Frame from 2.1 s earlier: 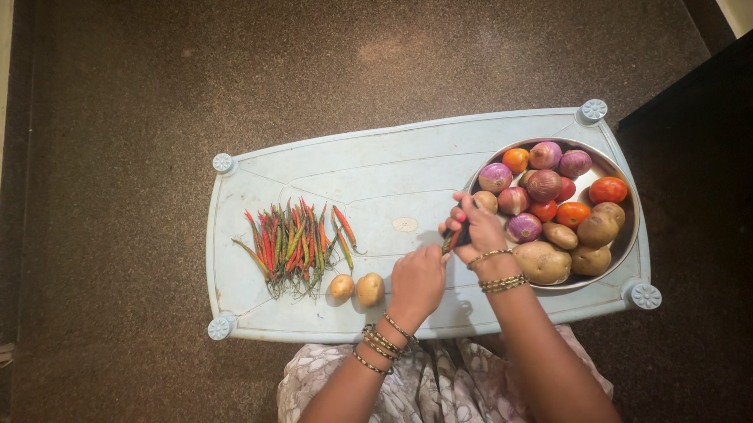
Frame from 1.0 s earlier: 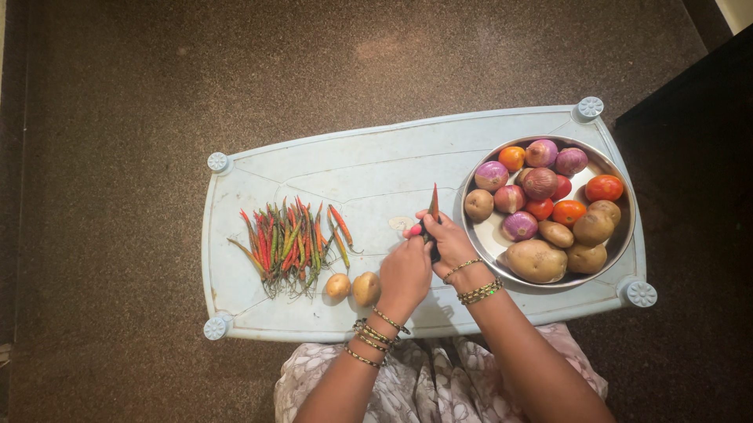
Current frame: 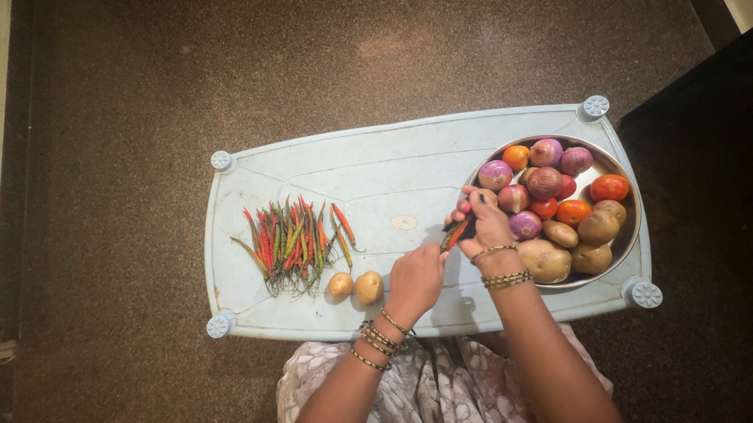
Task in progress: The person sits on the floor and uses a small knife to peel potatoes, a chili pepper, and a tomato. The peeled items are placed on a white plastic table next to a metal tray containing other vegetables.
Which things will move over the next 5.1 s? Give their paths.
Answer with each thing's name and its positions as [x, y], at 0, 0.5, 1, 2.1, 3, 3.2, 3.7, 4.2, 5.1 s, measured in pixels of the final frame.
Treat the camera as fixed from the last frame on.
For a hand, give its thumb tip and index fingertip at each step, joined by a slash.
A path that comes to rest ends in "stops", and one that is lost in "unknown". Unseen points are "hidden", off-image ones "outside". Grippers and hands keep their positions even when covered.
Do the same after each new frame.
pair of red and green chili peppers: [453, 236] [425, 203] [441, 208] [430, 206] [451, 235] [455, 230] [419, 203] [453, 243] [314, 222]
small black cloth: [466, 227] [430, 251] [437, 247] [430, 251] [464, 230] [481, 213] [470, 219] [459, 225] [534, 203]
left hand: [447, 255]/[434, 260] [422, 240]/[415, 243] [434, 246]/[425, 251] [422, 243]/[418, 246] [445, 254]/[433, 258] [444, 255]/[433, 259] [417, 241]/[414, 244] [448, 262]/[436, 267] [347, 240]/[333, 236]
right hand: [476, 190]/[467, 191] [423, 218]/[409, 223] [433, 213]/[426, 213] [421, 220]/[414, 220] [472, 194]/[462, 193] [496, 189]/[488, 184] [415, 227]/[405, 229] [467, 197]/[464, 195] [555, 173]/[553, 166]

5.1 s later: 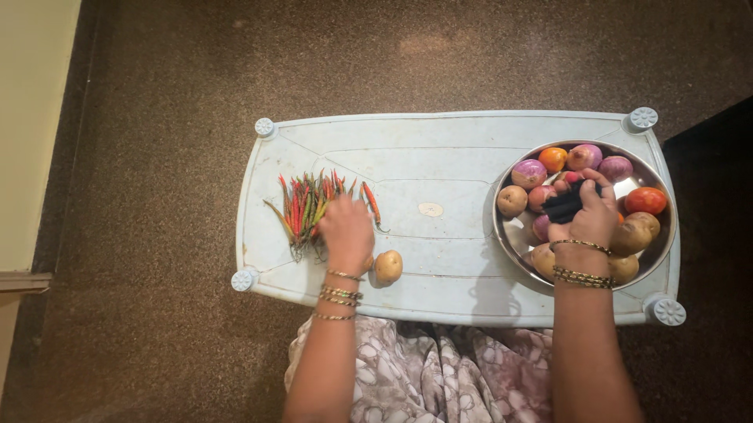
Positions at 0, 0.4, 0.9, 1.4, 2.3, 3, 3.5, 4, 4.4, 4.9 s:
pair of red and green chili peppers: [347, 194] [345, 215] [342, 241] stops
small black cloth: [564, 206] [589, 222] [565, 291] [664, 294] [617, 256] [433, 228] [486, 211] [480, 208] [458, 216] [472, 200]
small red tomato: [571, 212] [571, 212] [571, 212] [561, 221] [528, 222] [478, 216] [449, 212] stops
left hand: [373, 218]/[361, 213] [392, 224]/[374, 219] [478, 250]/[470, 225] [566, 238]/[579, 218] [540, 236]/[540, 204] [413, 214]/[444, 209] [444, 207]/[446, 196] [443, 203]/[451, 203] [444, 206]/[451, 200] [437, 200]/[450, 204]
right hand: [590, 178]/[589, 171] [621, 195]/[621, 188] [588, 273]/[599, 268] [700, 285]/[724, 282] [637, 250]/[656, 233] [433, 234]/[430, 216] [483, 204]/[486, 196] [491, 194]/[482, 188] [464, 202]/[460, 196] [475, 201]/[478, 193]

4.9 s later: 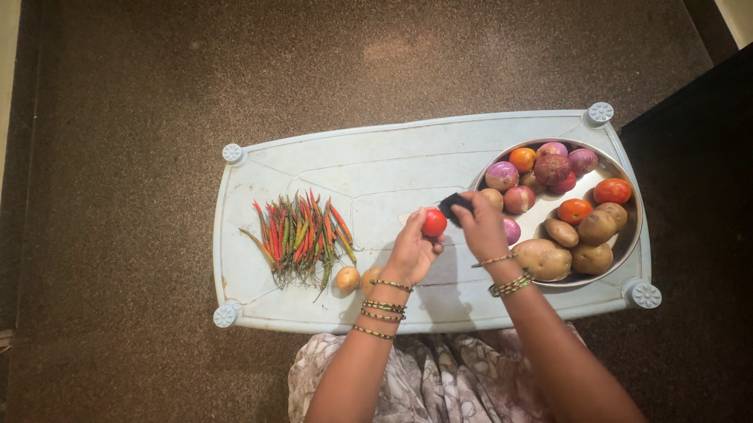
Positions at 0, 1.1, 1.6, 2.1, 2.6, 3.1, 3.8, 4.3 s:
small black cloth: [453, 207] [445, 204] [441, 200] [427, 210] [452, 214] [429, 210] [437, 207] [448, 214]
small red tomato: [432, 222] [432, 215] [432, 214] [420, 211] [437, 213] [430, 210] [421, 206] [431, 214]
left hand: [419, 210]/[432, 213] [421, 209]/[427, 202] [436, 218]/[431, 198] [427, 223]/[410, 188] [445, 227]/[425, 192] [434, 224]/[428, 203] [418, 210]/[416, 197] [430, 219]/[423, 201]
right hand: [456, 207]/[458, 198] [451, 207]/[445, 205] [446, 210]/[442, 197] [429, 231]/[422, 218] [458, 202]/[445, 200] [429, 223]/[426, 210] [429, 221]/[433, 212] [450, 204]/[446, 201]

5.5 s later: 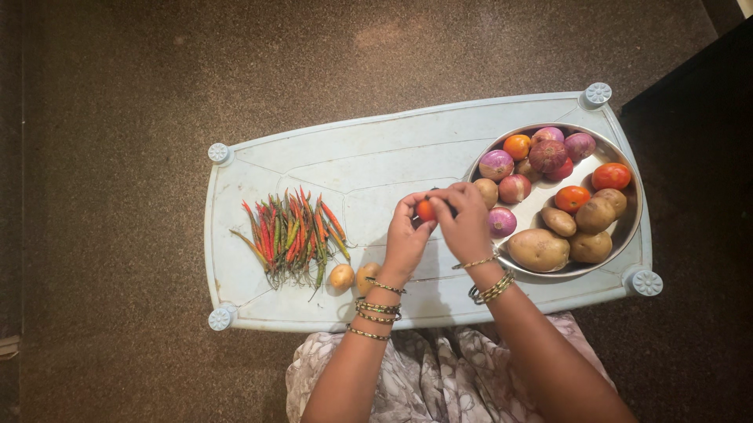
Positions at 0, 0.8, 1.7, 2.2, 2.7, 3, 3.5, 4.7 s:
small red tomato: [427, 210] [426, 211] [413, 200] [418, 209] [428, 207] [418, 207] [428, 205] [416, 204]
left hand: [433, 222]/[427, 197] [432, 219]/[429, 195] [407, 205]/[408, 192] [421, 210]/[421, 193] [423, 210]/[422, 192] [423, 210]/[422, 192] [422, 211]/[422, 191] [412, 206]/[415, 191]
right hand: [435, 201]/[433, 196] [431, 206]/[429, 196] [430, 205]/[431, 197] [422, 211]/[421, 202] [444, 193]/[436, 192] [425, 208]/[424, 198] [446, 193]/[436, 192] [428, 206]/[427, 197]

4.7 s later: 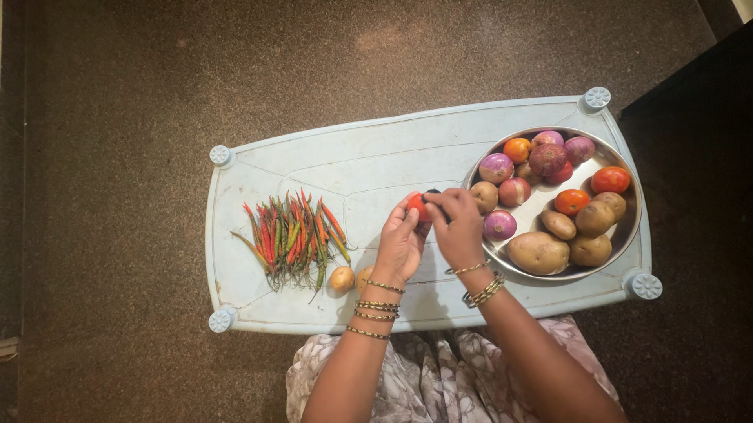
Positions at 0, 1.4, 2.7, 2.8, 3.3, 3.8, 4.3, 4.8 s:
small black cloth: [432, 195] [445, 209] [425, 199] [419, 205] [437, 215] [427, 194] [444, 202] [443, 201]
left hand: [413, 209]/[417, 194] [427, 215]/[423, 196] [408, 203]/[408, 192] [400, 202]/[402, 192] [411, 206]/[415, 193] [410, 205]/[411, 192] [425, 213]/[423, 196] [430, 218]/[424, 196]
right hand: [429, 208]/[428, 200] [447, 193]/[435, 192] [417, 216]/[422, 209] [414, 222]/[416, 214] [441, 199]/[436, 195] [421, 211]/[419, 201] [436, 200]/[434, 192] [436, 199]/[433, 193]

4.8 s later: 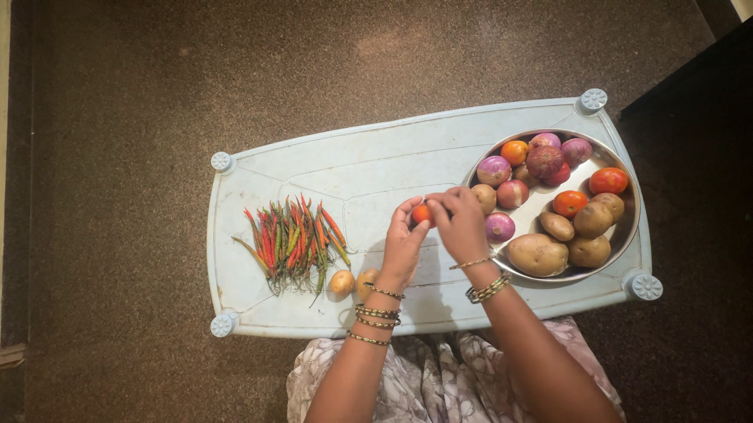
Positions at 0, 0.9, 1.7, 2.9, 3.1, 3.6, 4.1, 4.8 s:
small black cloth: [440, 205] [438, 202] [419, 210] [438, 219] [436, 221] [411, 210] stops
small red tomato: [422, 215] [422, 215] [405, 206] [421, 212] [421, 211] [402, 208] [428, 220] [408, 208]
left hand: [427, 222]/[421, 200] [427, 222]/[423, 202] [399, 208]/[400, 198] [418, 219]/[414, 202] [420, 219]/[418, 203] [390, 210]/[403, 205] [425, 226]/[427, 207] [399, 212]/[404, 203]
right hand: [432, 203]/[430, 197] [431, 206]/[427, 200] [415, 223]/[420, 214] [435, 200]/[429, 199] [437, 201]/[429, 197] [409, 229]/[408, 221] [433, 200]/[426, 201] [410, 224]/[412, 216]

